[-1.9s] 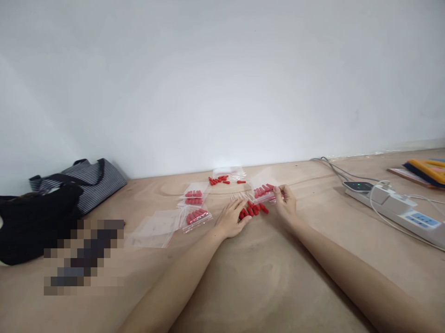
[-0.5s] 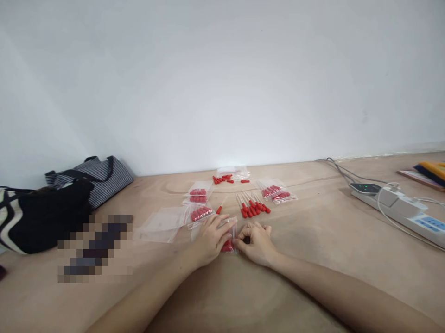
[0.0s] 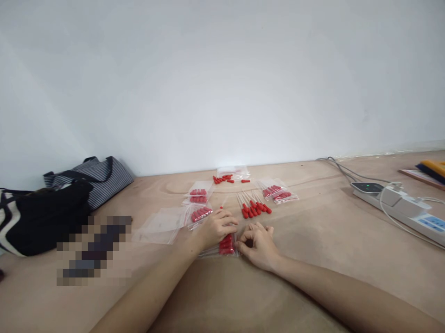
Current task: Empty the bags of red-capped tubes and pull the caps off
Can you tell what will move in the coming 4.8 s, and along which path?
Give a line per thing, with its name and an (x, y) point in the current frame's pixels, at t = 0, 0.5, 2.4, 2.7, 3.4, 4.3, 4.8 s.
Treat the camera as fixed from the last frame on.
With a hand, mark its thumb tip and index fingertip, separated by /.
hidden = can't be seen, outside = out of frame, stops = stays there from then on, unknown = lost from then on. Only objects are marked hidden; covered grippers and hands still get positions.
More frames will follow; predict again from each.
left hand: (234, 228)/(235, 235) (232, 228)/(235, 233) (233, 229)/(235, 234) (235, 228)/(233, 235) (232, 246)/(230, 219) unknown
right hand: (237, 242)/(243, 250) (242, 236)/(237, 240) (240, 234)/(242, 239) (239, 234)/(241, 241) (247, 242)/(238, 235) (236, 252)/(237, 241) (240, 259)/(240, 245)

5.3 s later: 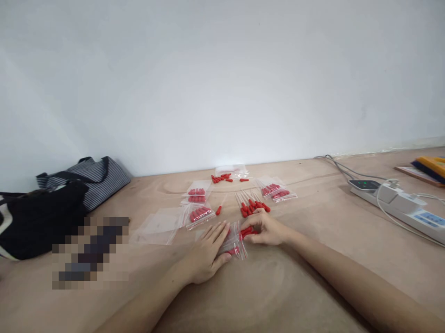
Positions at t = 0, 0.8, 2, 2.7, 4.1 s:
bunch of red-capped tubes: (241, 234) (242, 198) (239, 204) (233, 205) (233, 205)
left hand: (230, 256)/(232, 225) (219, 223)/(222, 218) (236, 197)/(230, 198) unknown
right hand: (245, 242)/(240, 236) (245, 202)/(241, 197) (252, 213)/(253, 210) (243, 230)/(243, 227) (233, 253)/(231, 235)

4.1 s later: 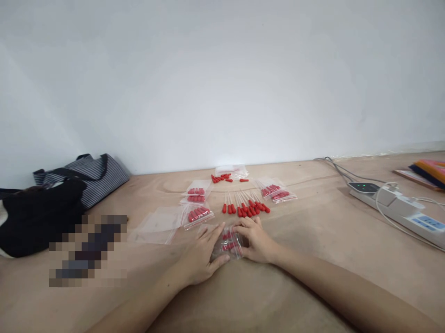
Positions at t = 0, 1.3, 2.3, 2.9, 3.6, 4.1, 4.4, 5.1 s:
clear zip bag: (220, 243) hidden (215, 247) (174, 222) (162, 217) stops
clear zip bag: (197, 214) (197, 214) (197, 214) (197, 214) (197, 214) (200, 210) (212, 222) (221, 239)
bunch of red-capped tubes: (227, 242) (264, 203) (248, 203) hidden hidden hidden hidden hidden
right hand: (232, 253)/(230, 236) (265, 213)/(261, 208) (231, 208)/(233, 210) (227, 213)/(232, 212) (238, 218)/(240, 220) (249, 222)/(249, 224) (247, 230)/(249, 233) (235, 241)/(241, 246)

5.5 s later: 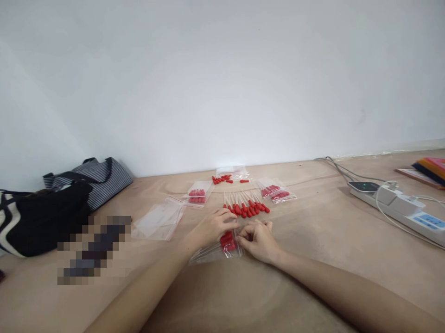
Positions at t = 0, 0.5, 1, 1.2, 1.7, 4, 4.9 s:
clear zip bag: (218, 245) (219, 245) (220, 245) (219, 246) (219, 247) (220, 254) (221, 247)
left hand: (230, 229)/(239, 229) (236, 228)/(236, 232) (233, 224)/(236, 231) (233, 225)/(237, 231) (232, 227)/(236, 230) (232, 224)/(233, 228) (225, 267)/(226, 226)
right hand: (238, 238)/(245, 246) (238, 236)/(246, 246) (240, 233)/(243, 243) (241, 232)/(241, 241) (243, 238)/(243, 245) (238, 232)/(238, 239) (235, 235)/(236, 238)

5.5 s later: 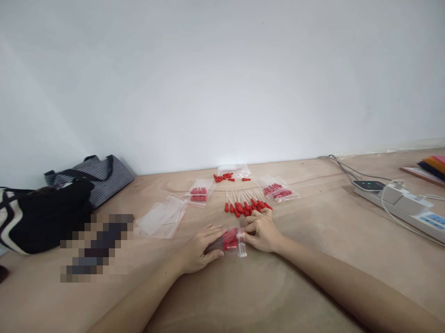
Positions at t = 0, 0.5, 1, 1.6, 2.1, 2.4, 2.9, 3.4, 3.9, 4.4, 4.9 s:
bunch of red-capped tubes: hidden hidden (231, 238) (236, 235) (266, 186) (253, 200) (252, 203) (252, 203) hidden hidden hidden
bunch of red-capped tubes: hidden hidden hidden hidden (228, 239) (228, 239) (228, 239) (228, 239) (233, 240) (240, 240) (246, 241)
right hand: (237, 237)/(244, 241) (236, 250)/(235, 235) (234, 252)/(238, 237) (237, 241)/(237, 240) (272, 188)/(270, 188) (255, 205)/(252, 205) (247, 209)/(252, 205) (234, 239)/(234, 235) (233, 252)/(238, 239) (245, 249)/(243, 240) (246, 251)/(248, 240)

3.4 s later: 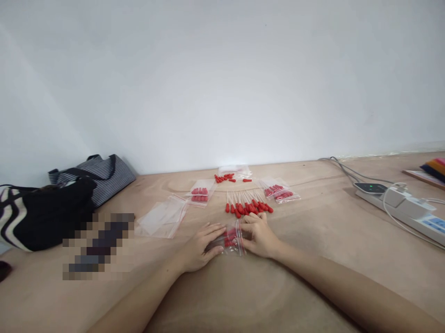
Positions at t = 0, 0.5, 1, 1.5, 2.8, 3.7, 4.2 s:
clear zip bag: (224, 240) (223, 241) hidden hidden (211, 242) (219, 236) (215, 236)
bunch of red-capped tubes: (229, 239) (233, 240) (241, 240) (246, 241) (216, 211) (221, 205) (222, 206)
right hand: (234, 240)/(235, 235) (233, 253)/(238, 239) (245, 250)/(244, 240) (246, 252)/(249, 241) (230, 269)/(228, 252) (231, 266)/(227, 257) (232, 260)/(229, 256)

